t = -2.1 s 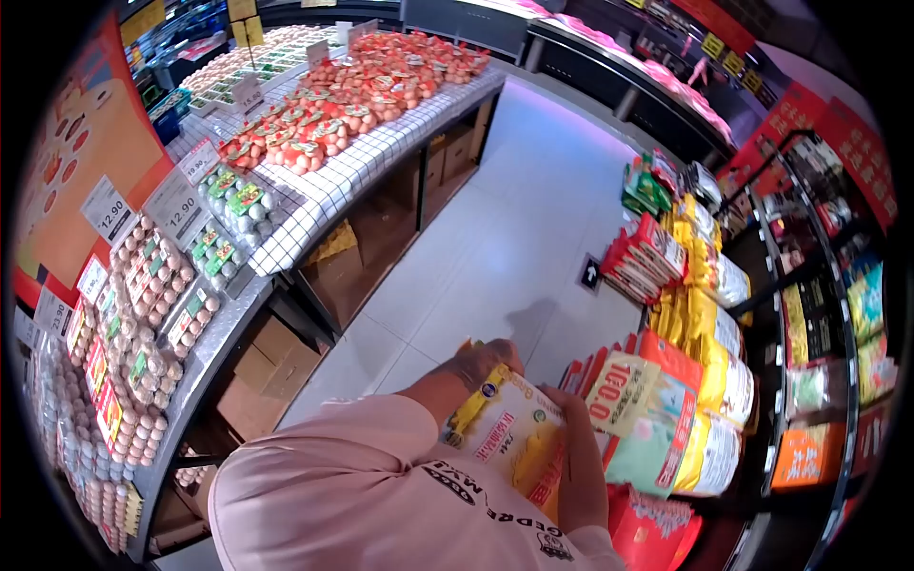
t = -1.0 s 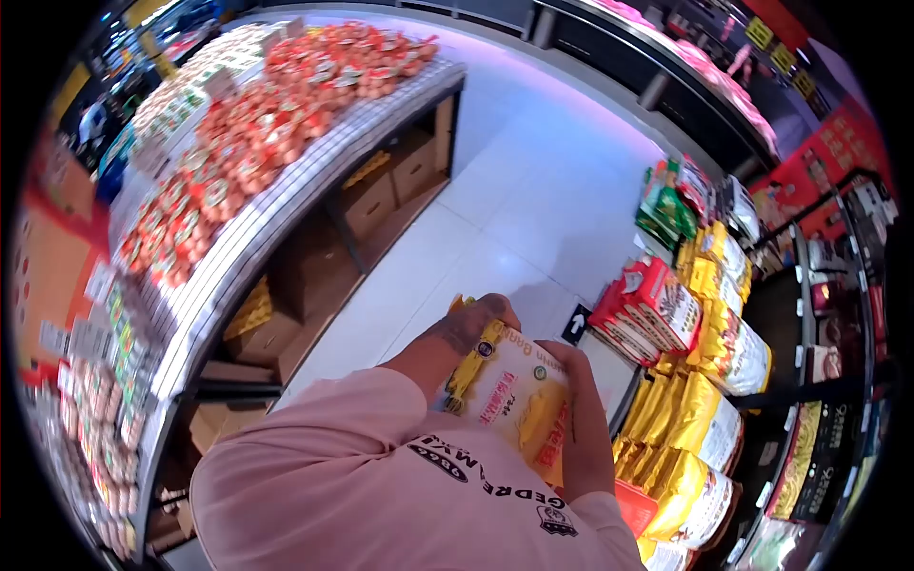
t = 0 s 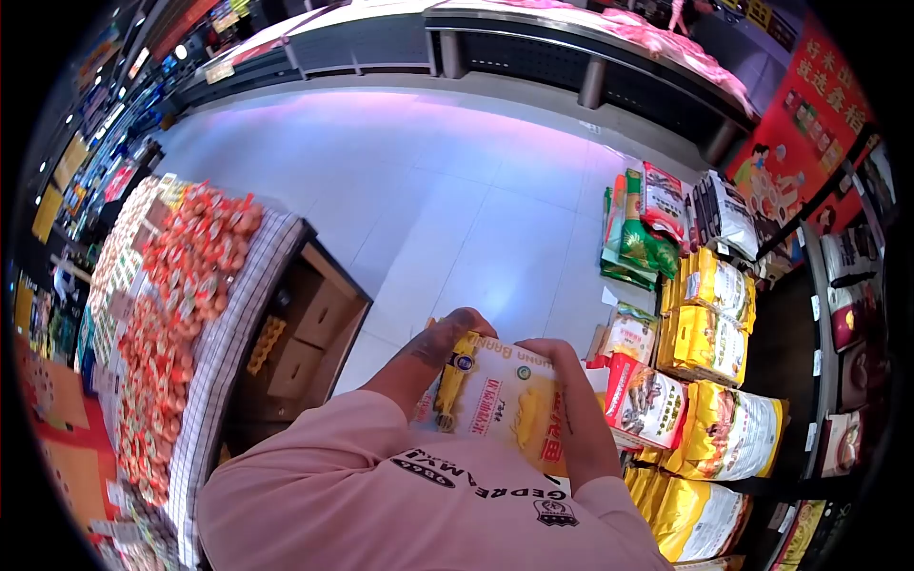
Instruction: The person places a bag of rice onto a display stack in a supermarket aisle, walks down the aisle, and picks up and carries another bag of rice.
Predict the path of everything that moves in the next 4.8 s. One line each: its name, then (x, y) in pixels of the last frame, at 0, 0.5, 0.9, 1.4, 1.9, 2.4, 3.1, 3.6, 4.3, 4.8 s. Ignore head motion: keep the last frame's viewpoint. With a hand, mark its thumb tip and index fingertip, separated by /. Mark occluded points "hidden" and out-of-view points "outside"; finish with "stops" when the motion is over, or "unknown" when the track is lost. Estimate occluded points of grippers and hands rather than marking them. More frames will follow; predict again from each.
yellow and white rice bag: (500, 398) (557, 256) (585, 211) (638, 182) (662, 186) (676, 188) (673, 201) (673, 201) hidden hidden
left hand: (487, 312)/(499, 338) (592, 160)/(592, 186) (602, 164)/(596, 170) (629, 139)/(631, 152) (668, 155)/(662, 161) (663, 161)/(665, 158) (682, 193)/(683, 195) (645, 240)/(646, 241) (613, 409)/(613, 412) (596, 440)/(600, 433)
right hand: (514, 351)/(511, 359) (577, 232)/(572, 241) (601, 175)/(600, 181) (661, 156)/(655, 166) (686, 173)/(682, 185) (671, 188)/(680, 197) (581, 205)/(578, 212) (551, 255)/(548, 261) (498, 305)/(496, 303) (395, 460)/(396, 455)

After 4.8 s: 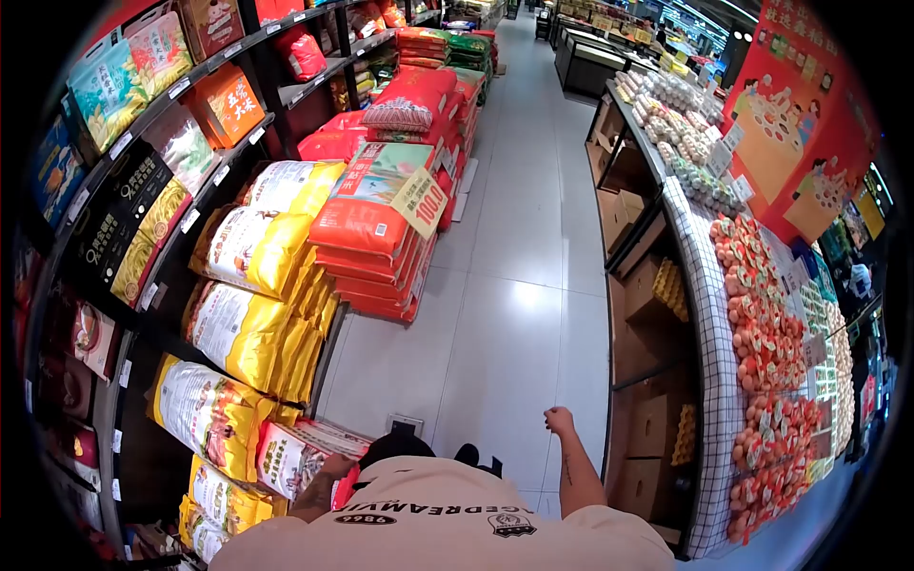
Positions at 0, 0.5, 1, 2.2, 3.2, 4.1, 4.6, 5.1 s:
left hand: (356, 463)/(353, 468) (401, 334)/(396, 336) (400, 218)/(392, 210) (475, 128)/(472, 131) (486, 109)/(483, 113) (487, 74)/(485, 77) (492, 68)/(490, 71) (489, 48)/(488, 49)
right hand: (545, 414)/(545, 417) (535, 384)/(536, 390) (537, 292)/(536, 298) (549, 180)/(549, 185) (557, 106)/(557, 109) (536, 84)/(536, 87) (537, 69)/(538, 71) (536, 71)/(537, 73)

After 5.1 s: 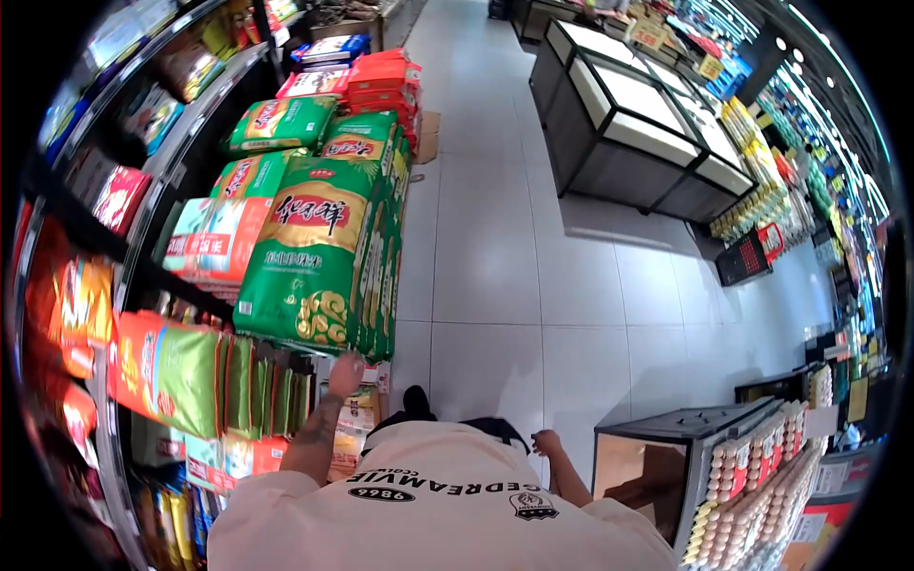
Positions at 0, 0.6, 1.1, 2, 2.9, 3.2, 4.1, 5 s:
red rice bag with gold lettering: (378, 73) (378, 73) (378, 73) (378, 73) (384, 77) (381, 89) (403, 86) (421, 81)
left hand: (360, 366)/(359, 362) (348, 257)/(345, 247) (388, 186)/(387, 180) (363, 145)/(358, 153) (354, 75)/(345, 79) (361, 71)/(352, 79) (378, 78)/(382, 82) (422, 70)/(418, 78)
right hand: (530, 436)/(531, 441) (511, 286)/(511, 292) (521, 204)/(521, 209) (476, 130)/(478, 136) (414, 59)/(413, 65) (408, 74)/(409, 81) (417, 64)/(422, 69) (412, 52)/(418, 55)

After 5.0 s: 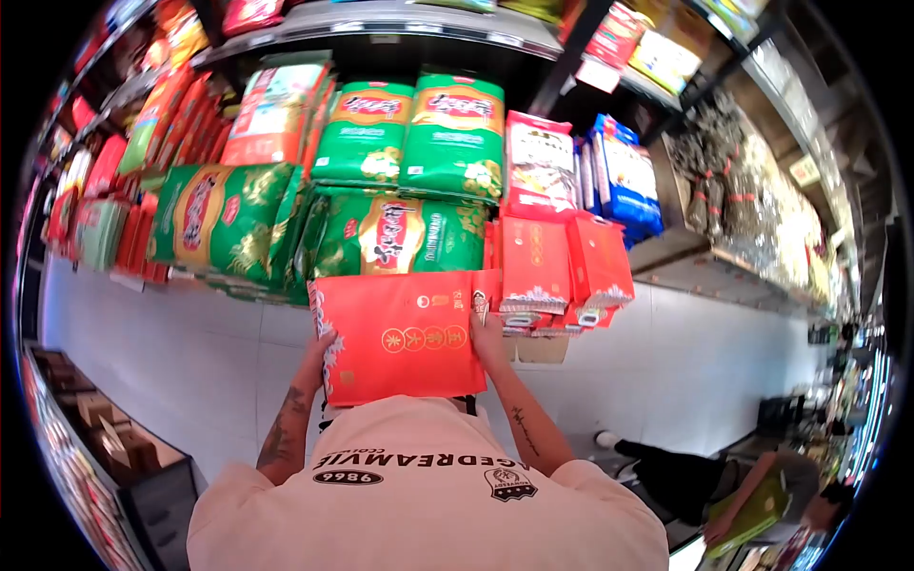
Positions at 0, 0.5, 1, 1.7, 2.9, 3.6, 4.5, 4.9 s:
red rice bag with gold lettering: (404, 335) (267, 344) (190, 385) (124, 364) (69, 331) (54, 318) (42, 305) (40, 297)
left hand: (332, 333)/(342, 327) (208, 379)/(218, 369) (171, 433)/(177, 426) (116, 404)/(121, 402) (60, 356)/(63, 355) (44, 337)/(47, 335) (33, 322)/(36, 321) (33, 314)/(35, 312)
right hand: (473, 311)/(471, 325) (281, 300)/(288, 309) (166, 332)/(173, 334) (100, 324)/(105, 325) (59, 303)/(62, 303) (50, 293)/(52, 293) (39, 285)/(41, 285) (37, 278)/(39, 278)

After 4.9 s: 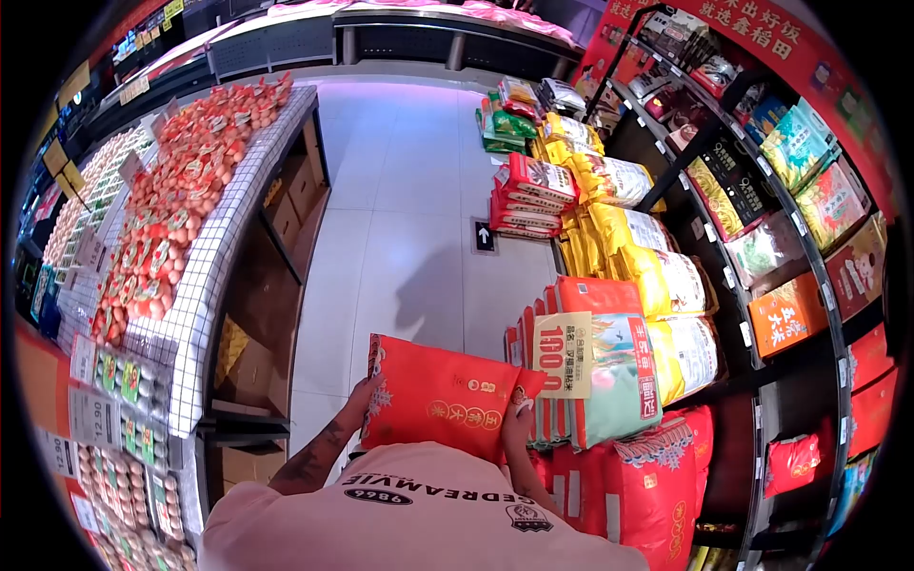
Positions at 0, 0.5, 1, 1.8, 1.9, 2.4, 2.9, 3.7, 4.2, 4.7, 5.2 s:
red rice bag with gold lettering: (446, 401) (443, 305) (470, 235) (456, 149) (459, 145) (481, 124) (481, 107) (500, 89) (513, 88) (515, 90) (512, 110)
left hand: (380, 376)/(389, 380) (402, 263)/(408, 270) (429, 174)/(434, 183) (441, 95)/(445, 102) (445, 93)/(448, 101) (462, 76)/(465, 83) (468, 64)/(470, 70) (496, 53)/(494, 58) (509, 57)/(508, 63) (521, 56)/(520, 61) (494, 67)/(494, 69)
right hand: (514, 398)/(511, 405) (512, 257)/(514, 270) (519, 194)/(519, 206) (499, 111)/(502, 118) (500, 107)/(503, 114) (513, 95)/(514, 100) (511, 80)/(512, 85) (529, 68)/(528, 73) (533, 76)/(532, 77) (530, 80)/(527, 84) (525, 99)/(525, 100)

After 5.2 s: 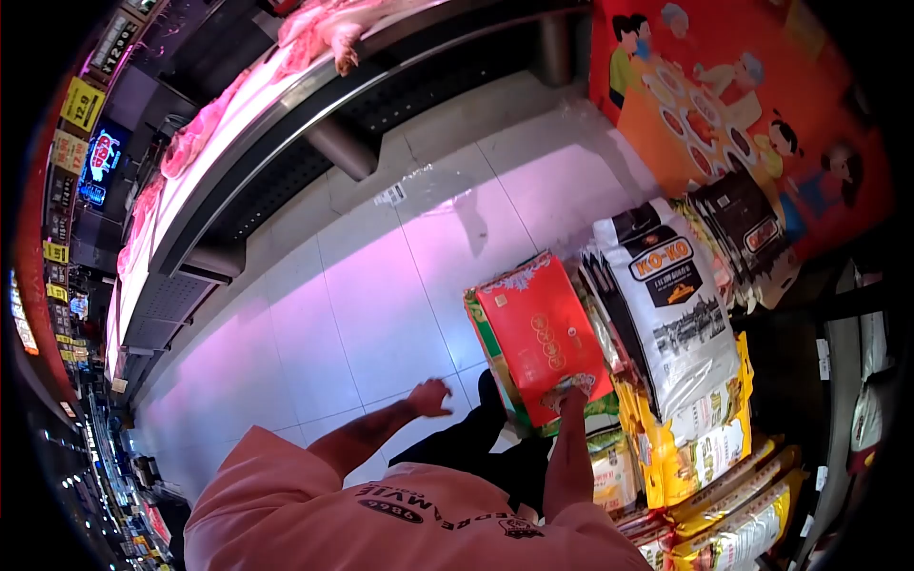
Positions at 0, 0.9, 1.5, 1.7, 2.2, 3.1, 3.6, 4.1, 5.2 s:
left hand: (448, 414)/(447, 397) (435, 450)/(434, 440) (450, 381)/(455, 373) (459, 395)/(467, 389) (499, 483)/(499, 475) outside outside outside outside
right hand: (572, 382)/(573, 379) (578, 415)/(575, 412) (535, 539)/(537, 541) (493, 549)/(494, 548) outside outside outside outside outside

